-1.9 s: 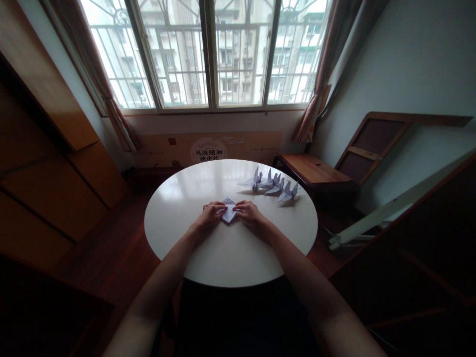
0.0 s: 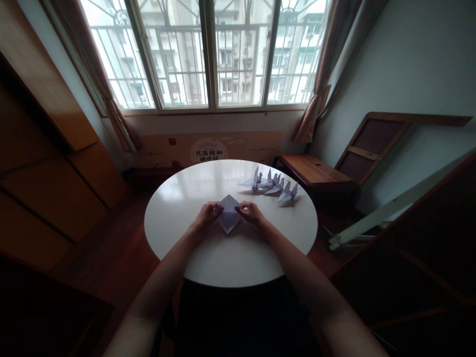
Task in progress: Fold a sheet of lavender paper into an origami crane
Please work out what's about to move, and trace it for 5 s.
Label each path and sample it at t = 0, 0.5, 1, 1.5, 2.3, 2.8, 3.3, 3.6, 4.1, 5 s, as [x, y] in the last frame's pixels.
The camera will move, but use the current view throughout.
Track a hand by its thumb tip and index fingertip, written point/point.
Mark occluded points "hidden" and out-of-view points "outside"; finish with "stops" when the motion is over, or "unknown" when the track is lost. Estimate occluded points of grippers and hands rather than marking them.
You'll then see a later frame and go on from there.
lavender origami paper: [228, 214] [232, 208] [234, 202] [232, 203] [227, 203] [228, 208] stops
left hand: [224, 208]/[224, 210] [221, 201]/[223, 194] [232, 217]/[241, 214] [233, 219]/[237, 208] [231, 214]/[231, 212] [227, 211]/[230, 212] [225, 211]/[228, 212] [224, 211]/[227, 212] [222, 210]/[226, 211] [223, 209]/[228, 206]
right hand: [234, 209]/[238, 214] [239, 207]/[241, 212] [242, 203]/[242, 206] [245, 203]/[244, 191] [234, 210]/[236, 211] [233, 215]/[235, 214] [236, 214]/[237, 213] [239, 212]/[239, 212] [241, 210]/[240, 211] [238, 211]/[235, 208]

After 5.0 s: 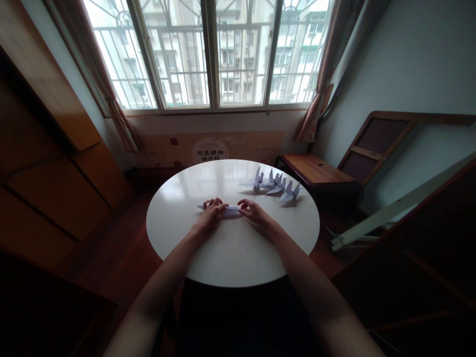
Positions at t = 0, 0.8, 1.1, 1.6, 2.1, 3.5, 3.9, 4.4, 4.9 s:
left hand: [224, 209]/[229, 206] [227, 211]/[230, 210] [225, 209]/[228, 210] [228, 213]/[235, 210] [218, 209]/[220, 209] [227, 214]/[230, 213] stops
right hand: [239, 211]/[236, 207] [237, 213]/[237, 214] [241, 212]/[239, 212] [234, 213]/[229, 211] [240, 210]/[238, 208] [240, 210]/[237, 209] [241, 211]/[239, 210] [248, 210]/[246, 210] [246, 211]/[245, 209]

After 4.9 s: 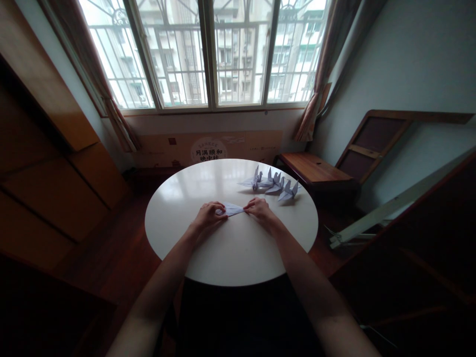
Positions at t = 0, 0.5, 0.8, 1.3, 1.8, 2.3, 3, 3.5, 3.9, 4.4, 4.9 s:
left hand: [227, 217]/[226, 213] [227, 216]/[226, 212] [227, 216]/[225, 212] [227, 218]/[227, 208] [227, 219]/[228, 208] [222, 205]/[221, 207] [218, 209]/[214, 203] [228, 216]/[229, 212] [228, 216]/[230, 207] [220, 212]/[226, 205] [221, 214]/[227, 212]
right hand: [245, 210]/[244, 209] [246, 207]/[245, 207] [244, 208]/[243, 205] [243, 210]/[241, 208] [240, 208]/[237, 206] [243, 197]/[243, 189] [240, 206]/[237, 202] [232, 214]/[229, 209] stops

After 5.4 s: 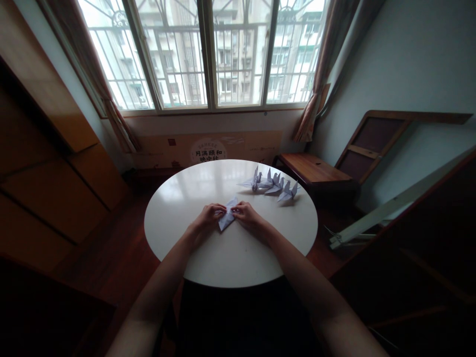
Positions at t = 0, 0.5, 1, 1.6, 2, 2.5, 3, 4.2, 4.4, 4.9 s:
right hand: [233, 215]/[230, 210] [233, 215]/[230, 211] [236, 214]/[235, 212] [236, 213]/[234, 212] [236, 213]/[234, 212] [236, 213]/[234, 212] [234, 216]/[233, 213] [237, 204]/[237, 208] [238, 202]/[238, 207] [230, 221]/[229, 210]

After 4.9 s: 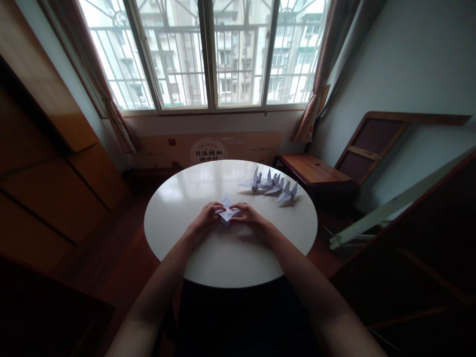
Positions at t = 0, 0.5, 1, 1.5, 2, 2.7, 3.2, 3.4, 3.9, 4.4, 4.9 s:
left hand: [217, 214]/[226, 211] [226, 213]/[226, 215] [228, 214]/[228, 214] [226, 208]/[228, 205] [225, 217]/[231, 219] [225, 215]/[228, 216] [222, 215]/[221, 218] [221, 214]/[220, 218] [228, 213]/[226, 217] [223, 211]/[229, 210] [220, 211]/[226, 208]
right hand: [230, 221]/[229, 210] [234, 213]/[236, 215] [235, 210]/[243, 217] [243, 204]/[247, 211] [241, 201]/[240, 201] [238, 204]/[237, 197] [232, 219]/[235, 215] [233, 215]/[236, 214] [234, 216]/[234, 214] [236, 214]/[236, 212] [236, 214]/[234, 210]

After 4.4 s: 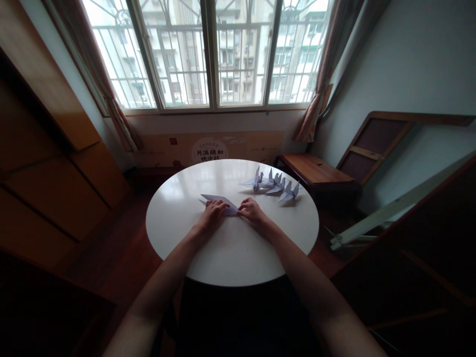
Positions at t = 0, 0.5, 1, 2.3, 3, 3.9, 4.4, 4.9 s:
left hand: [224, 210]/[230, 209] [221, 210]/[227, 207] [231, 217]/[232, 215] [225, 204]/[220, 210] [216, 206]/[216, 201] [231, 216]/[232, 212] [223, 215]/[230, 211] [230, 214]/[230, 215]
right hand: [237, 213]/[237, 211] [236, 214]/[235, 209] [235, 209]/[233, 207] [236, 206]/[233, 204] [233, 216]/[230, 213] [234, 218]/[230, 212] [242, 205]/[238, 196] [236, 213]/[234, 213]

